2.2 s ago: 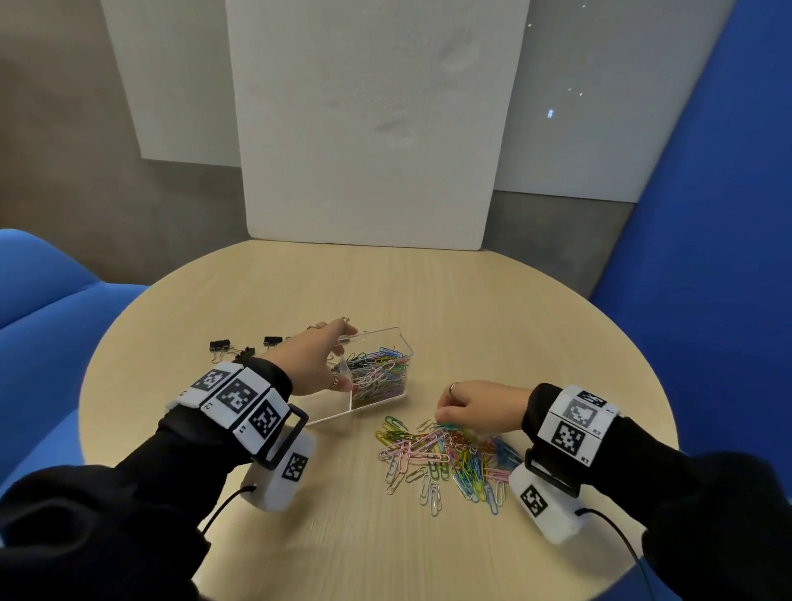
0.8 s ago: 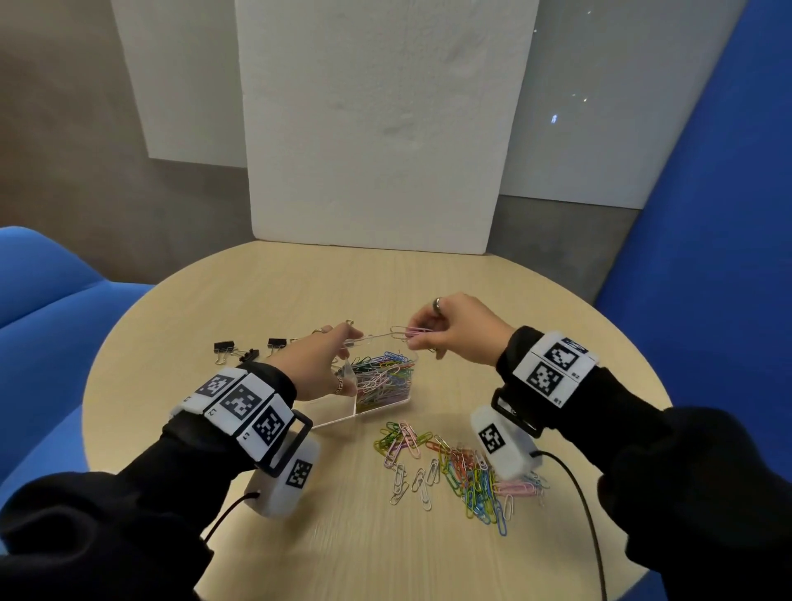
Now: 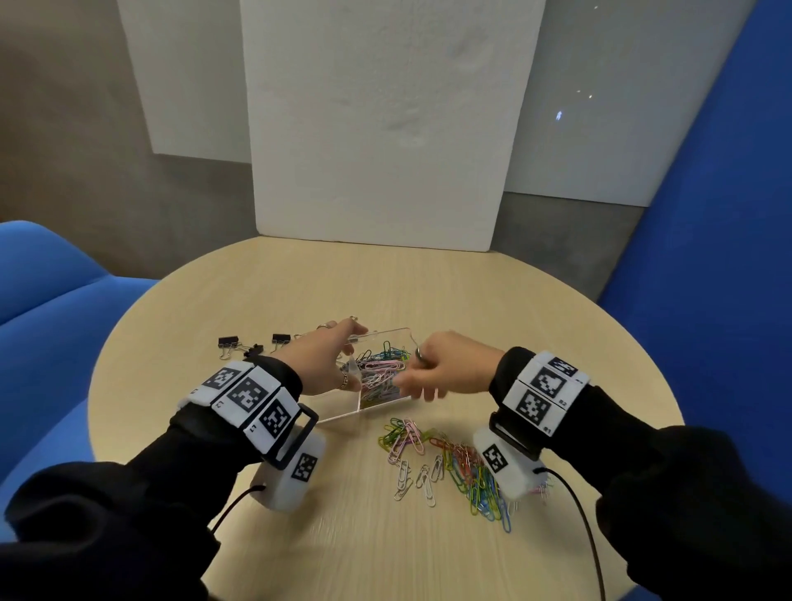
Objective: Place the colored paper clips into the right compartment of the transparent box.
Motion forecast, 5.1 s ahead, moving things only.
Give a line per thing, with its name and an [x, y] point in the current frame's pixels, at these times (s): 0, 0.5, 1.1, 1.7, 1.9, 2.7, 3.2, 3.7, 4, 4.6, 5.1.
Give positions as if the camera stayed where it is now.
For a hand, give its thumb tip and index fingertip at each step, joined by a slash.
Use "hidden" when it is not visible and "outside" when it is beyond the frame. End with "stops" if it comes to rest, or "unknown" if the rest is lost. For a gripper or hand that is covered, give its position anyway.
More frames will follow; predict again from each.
bunch of green, yellow and pink paper clips: [400, 436] [398, 437] [402, 438] [397, 334] [382, 346] hidden hidden hidden hidden hidden hidden
right hand: [393, 376]/[407, 394] [385, 469]/[377, 433] [397, 450]/[397, 440] [397, 338]/[400, 334] [384, 345]/[379, 343] [389, 333]/[387, 337] [377, 343]/[382, 355] [379, 340]/[382, 368] [377, 347]/[389, 361] [513, 431]/[529, 438] [460, 463]/[490, 445]

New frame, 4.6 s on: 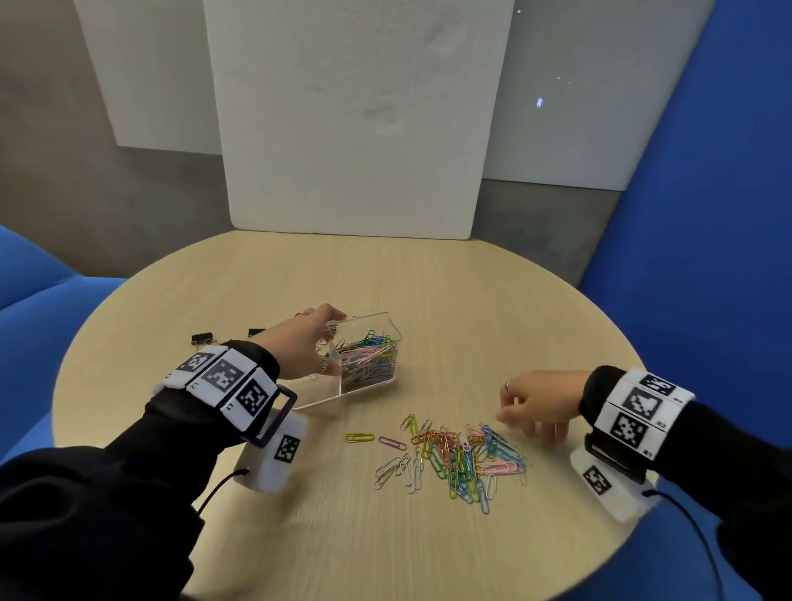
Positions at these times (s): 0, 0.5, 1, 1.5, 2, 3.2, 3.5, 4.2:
bunch of multicolored paper clips: [483, 454] [475, 457] [448, 438] [456, 386] [372, 307] hidden hidden hidden
right hand: [492, 416]/[508, 422] [439, 449]/[470, 430] [437, 437]/[437, 429] [444, 370]/[441, 370] [369, 297]/[367, 294] [343, 351]/[339, 344] [361, 334]/[359, 339] [381, 296]/[374, 324]

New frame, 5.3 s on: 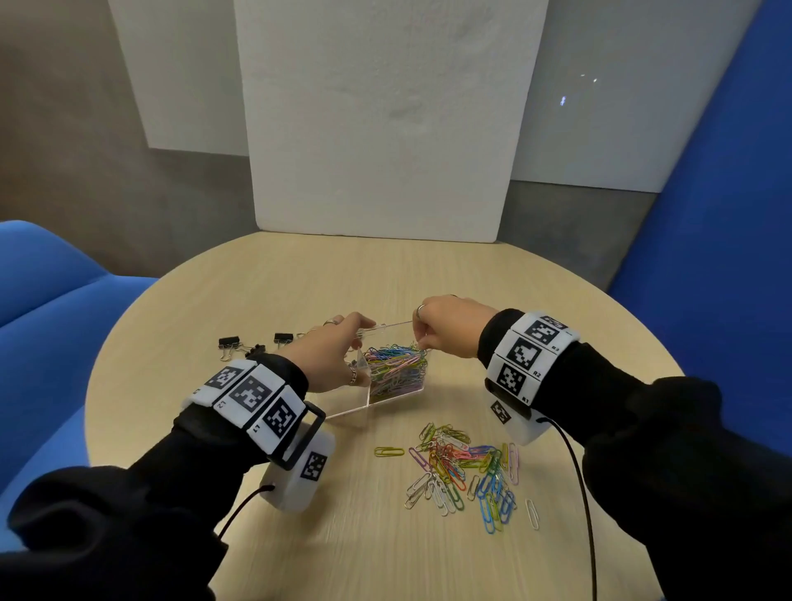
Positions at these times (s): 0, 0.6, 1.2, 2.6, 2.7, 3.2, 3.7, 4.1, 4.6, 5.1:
bunch of red, orange and blue paper clips: hidden hidden [464, 462] [464, 462] [464, 462] [460, 466] [458, 443] [440, 355] [391, 331] [389, 357]
left hand: [371, 378]/[374, 323] [370, 378]/[373, 323] [371, 379]/[372, 323] [461, 476]/[468, 441] [457, 466]/[472, 441] [404, 356]/[388, 287] [376, 388]/[368, 334] [376, 396]/[369, 344] stops
right hand: [415, 339]/[417, 336] [403, 341]/[411, 339] [387, 341]/[398, 359] [499, 439]/[502, 440] [486, 439]/[483, 442] [453, 511]/[441, 453] [450, 455]/[448, 440] [426, 361]/[425, 356] [387, 339]/[385, 333] [400, 352]/[402, 346]

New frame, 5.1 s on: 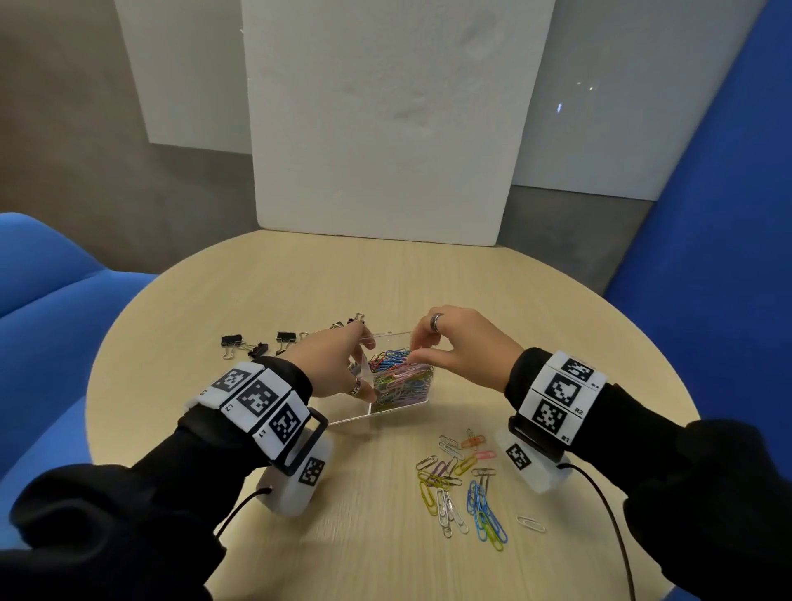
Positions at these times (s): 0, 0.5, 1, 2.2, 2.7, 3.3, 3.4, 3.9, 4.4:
bunch of yellow, green and blue paper clips: hidden hidden hidden hidden hidden hidden hidden [487, 511] [484, 493]
left hand: [379, 398]/[372, 345] [379, 397]/[374, 345] [379, 397]/[374, 345] [378, 397]/[375, 346] [379, 398]/[374, 345] [401, 382]/[407, 321] [436, 401]/[438, 360] [442, 488]/[459, 446] [454, 460]/[467, 450]
right hand: [406, 354]/[407, 348] [401, 354]/[394, 360] [398, 356]/[383, 359] [421, 325]/[417, 350] [419, 342]/[404, 349] [451, 370]/[444, 377] [468, 407]/[458, 407] [484, 475]/[473, 470] [482, 506]/[483, 460]

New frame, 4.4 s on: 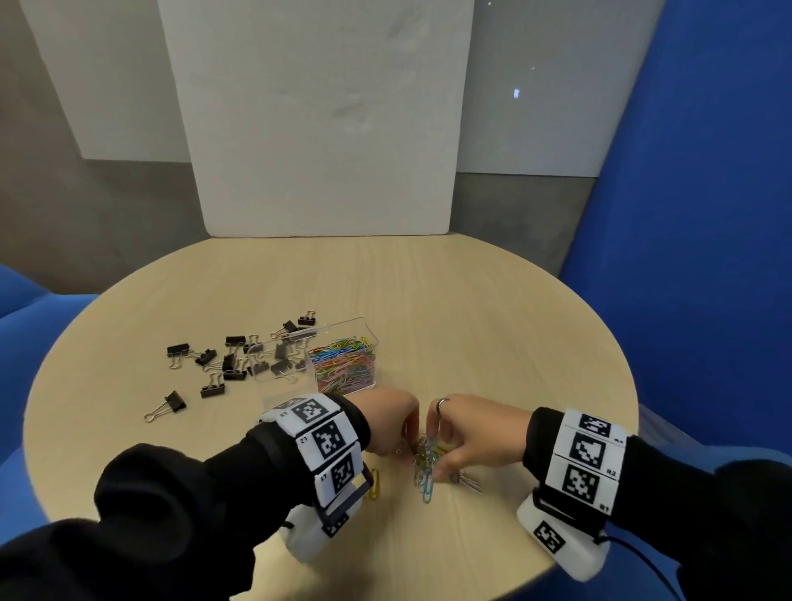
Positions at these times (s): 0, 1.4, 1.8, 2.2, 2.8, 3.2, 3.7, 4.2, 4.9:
bunch of yellow, green and blue paper clips: [428, 463] [421, 389] [351, 323] [351, 346] hidden hidden hidden hidden hidden
bunch of blue paper clips: hidden [442, 473] [442, 473] [442, 473] [442, 473] [442, 473] [440, 471] [430, 467] [346, 343]
left hand: [398, 437]/[413, 427] [326, 387]/[323, 332] stops
right hand: [425, 475]/[427, 434] [400, 386]/[401, 388] [343, 329]/[338, 327] [358, 330]/[351, 322] [364, 349]/[350, 345] [357, 346]/[346, 328] [427, 491]/[444, 443] [433, 471]/[421, 464] [342, 332]/[340, 334]

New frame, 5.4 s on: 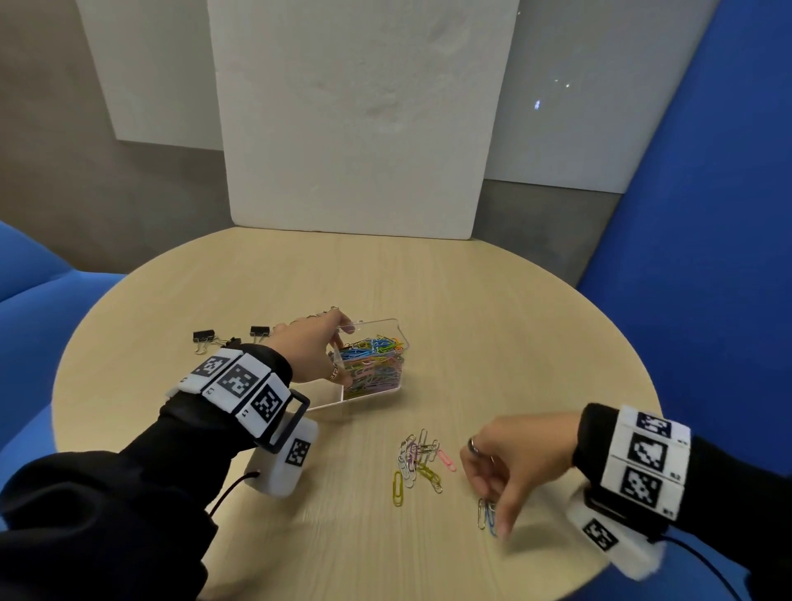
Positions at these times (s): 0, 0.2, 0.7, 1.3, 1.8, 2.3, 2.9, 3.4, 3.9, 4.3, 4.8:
small bunch of silver paper clips: hidden hidden hidden hidden hidden [414, 446] [357, 324] hidden hidden hidden hidden
small bunch of blue paper clips: [491, 518] [464, 488] [438, 454] [438, 454] [438, 454] [447, 461] [443, 461] [440, 457] [377, 339] hidden hidden
small bunch of silver paper clips: hidden hidden hidden hidden hidden hidden [390, 470] [390, 470] [390, 470] [390, 470] [404, 460]
left hand: [354, 380]/[351, 328] [354, 380]/[351, 327] [411, 413]/[410, 364] [396, 430]/[400, 406] [416, 435]/[435, 429] [412, 428]/[425, 432] [359, 320]/[369, 316] [365, 316]/[367, 305] [387, 421]/[373, 398] [384, 476]/[385, 430] [397, 452]/[407, 445]
right hand: [496, 540]/[484, 499] [463, 512]/[467, 471] [500, 500]/[499, 452] [448, 451]/[459, 417] [451, 481]/[448, 437] [434, 502]/[433, 440] [429, 469]/[433, 467] [436, 445]/[433, 448] [380, 323]/[370, 325] [414, 418]/[409, 402] [452, 483]/[435, 454]

